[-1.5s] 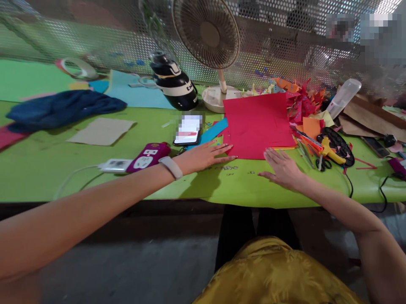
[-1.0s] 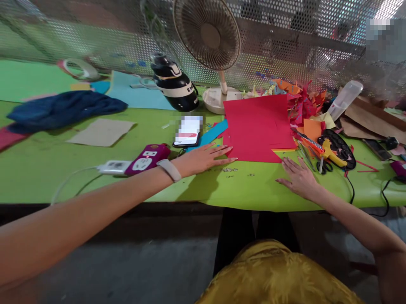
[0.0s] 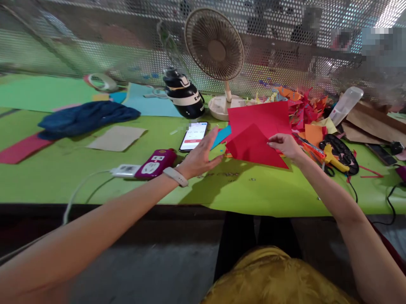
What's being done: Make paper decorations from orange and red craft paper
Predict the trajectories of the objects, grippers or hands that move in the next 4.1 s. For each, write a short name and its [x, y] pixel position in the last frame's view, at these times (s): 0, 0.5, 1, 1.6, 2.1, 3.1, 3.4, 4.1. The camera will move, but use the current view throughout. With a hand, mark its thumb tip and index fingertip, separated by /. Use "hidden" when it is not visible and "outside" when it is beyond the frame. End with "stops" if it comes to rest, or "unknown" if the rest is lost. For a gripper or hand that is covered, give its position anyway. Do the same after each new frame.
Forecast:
folded red paper sheet: [257, 148] [266, 134] [262, 151] [262, 144] stops
left hand: [223, 153]/[219, 127] [246, 136]/[249, 132] [242, 162]/[250, 155] [250, 147]/[246, 150] [251, 146]/[246, 147] [263, 169]/[265, 151] stops
right hand: [266, 144]/[267, 143] [283, 137]/[280, 132] [279, 159]/[271, 154] [273, 150]/[276, 154] [273, 147]/[276, 150] [272, 149]/[276, 150] [272, 149]/[275, 149] [275, 148]/[275, 147]

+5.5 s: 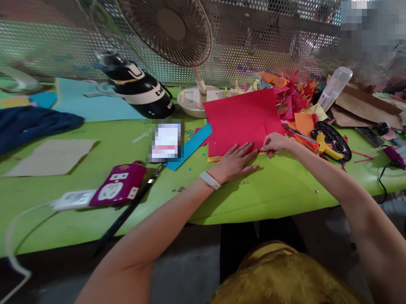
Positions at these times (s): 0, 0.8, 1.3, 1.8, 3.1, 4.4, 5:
folded red paper sheet: [249, 140] [252, 139] [248, 141] [252, 136] [251, 140] [246, 138] [240, 137]
slim craft knife: [301, 135] [301, 135] [301, 135] [301, 135] [295, 134] [276, 140] [272, 144]
left hand: [258, 168]/[259, 150] [257, 167]/[258, 150] [224, 172]/[227, 155] [262, 150]/[248, 158] [236, 155]/[219, 163] [250, 161]/[248, 140] [248, 161]/[245, 142]
right hand: [261, 151]/[264, 151] [264, 154]/[272, 152] [264, 155]/[271, 152] [261, 155]/[271, 153] [294, 137]/[294, 135] [283, 142]/[276, 137] [280, 148]/[275, 144]

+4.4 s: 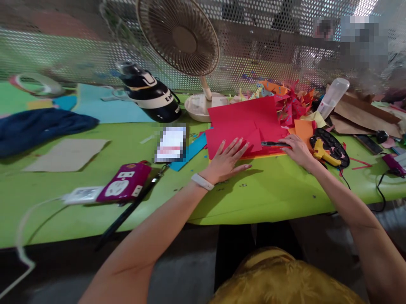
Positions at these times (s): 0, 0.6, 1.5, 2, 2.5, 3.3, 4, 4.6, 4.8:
slim craft knife: [275, 144] [272, 149] [269, 150] [267, 152] [264, 153] [258, 152] [255, 154] [250, 155] [251, 154]
right hand: [282, 147]/[276, 142] [280, 153]/[275, 149] [276, 154]/[270, 148] [274, 155]/[267, 151] [275, 156]/[267, 152] [270, 156]/[262, 152] [266, 157]/[258, 154] [261, 158]/[253, 155] [261, 157]/[254, 152]

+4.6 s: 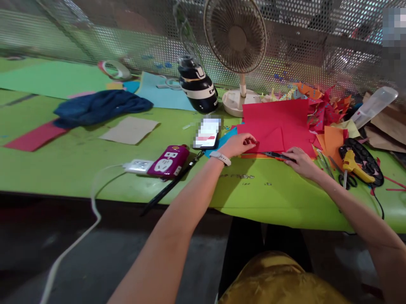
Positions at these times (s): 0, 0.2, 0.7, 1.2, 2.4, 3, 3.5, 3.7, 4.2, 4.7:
slim craft knife: [277, 155] [278, 155] [277, 154] [277, 155] [273, 156] [271, 156] [271, 156] [271, 156] [269, 156] [267, 156]
left hand: [255, 146]/[255, 144] [254, 150]/[255, 145] [254, 152]/[251, 149] [254, 152]/[251, 149] [252, 146]/[250, 145] [251, 147]/[251, 145] [247, 151]/[249, 146] [246, 152]/[250, 146] stops
right hand: [285, 160]/[278, 155] [286, 159]/[279, 153] [284, 159]/[277, 154] [287, 160]/[279, 155] [285, 161]/[277, 158] [280, 161]/[272, 157] [280, 160]/[273, 156] [279, 161]/[272, 156] [279, 161]/[271, 157] [277, 162]/[269, 157]

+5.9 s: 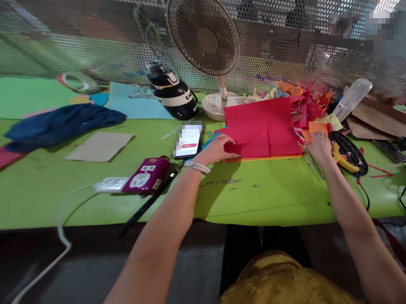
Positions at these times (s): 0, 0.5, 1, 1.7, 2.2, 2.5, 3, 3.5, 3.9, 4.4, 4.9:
folded red paper sheet: [256, 144] [256, 142] [253, 147] [258, 147] [266, 158] [268, 158] [267, 159] [264, 160] [270, 159] stops
red paper strip: [252, 151] [258, 150] [308, 125] [305, 128] stops
slim craft knife: [301, 137] [312, 148] stops
left hand: [240, 156]/[235, 146] [248, 149]/[243, 146] [249, 153]/[240, 148] [243, 148]/[244, 150] [253, 165]/[255, 162] [263, 168]/[261, 167] [259, 166]/[255, 169] [240, 168]/[237, 170] [272, 176]/[267, 155] [279, 194]/[273, 163] [278, 194]/[272, 165]
right hand: [306, 141]/[304, 137] [274, 153]/[273, 149] [306, 133]/[307, 134] [294, 145]/[278, 139] [277, 166]/[273, 168] [275, 166]/[274, 168] [277, 166]/[277, 168] [277, 165]/[278, 167] [277, 165]/[277, 167] [277, 165]/[278, 166] [281, 164]/[281, 167]

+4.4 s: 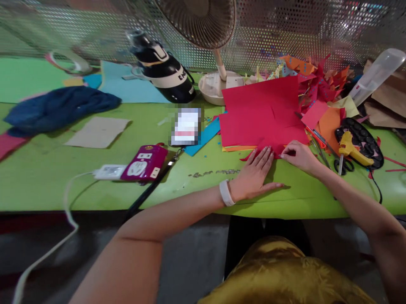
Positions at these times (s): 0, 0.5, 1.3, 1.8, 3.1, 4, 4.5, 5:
left hand: [282, 187]/[277, 153] [281, 187]/[275, 155] [279, 187]/[277, 157] [280, 188]/[275, 157] [258, 187]/[256, 157] [258, 187]/[256, 156] [258, 186]/[257, 156] [272, 156]/[255, 161]
right hand: [282, 155]/[282, 157] [285, 155]/[285, 157] [303, 148]/[300, 150] [268, 180]/[273, 155] [290, 177]/[294, 154] [276, 162]/[290, 165] [287, 154]/[298, 158] [273, 162]/[287, 162]

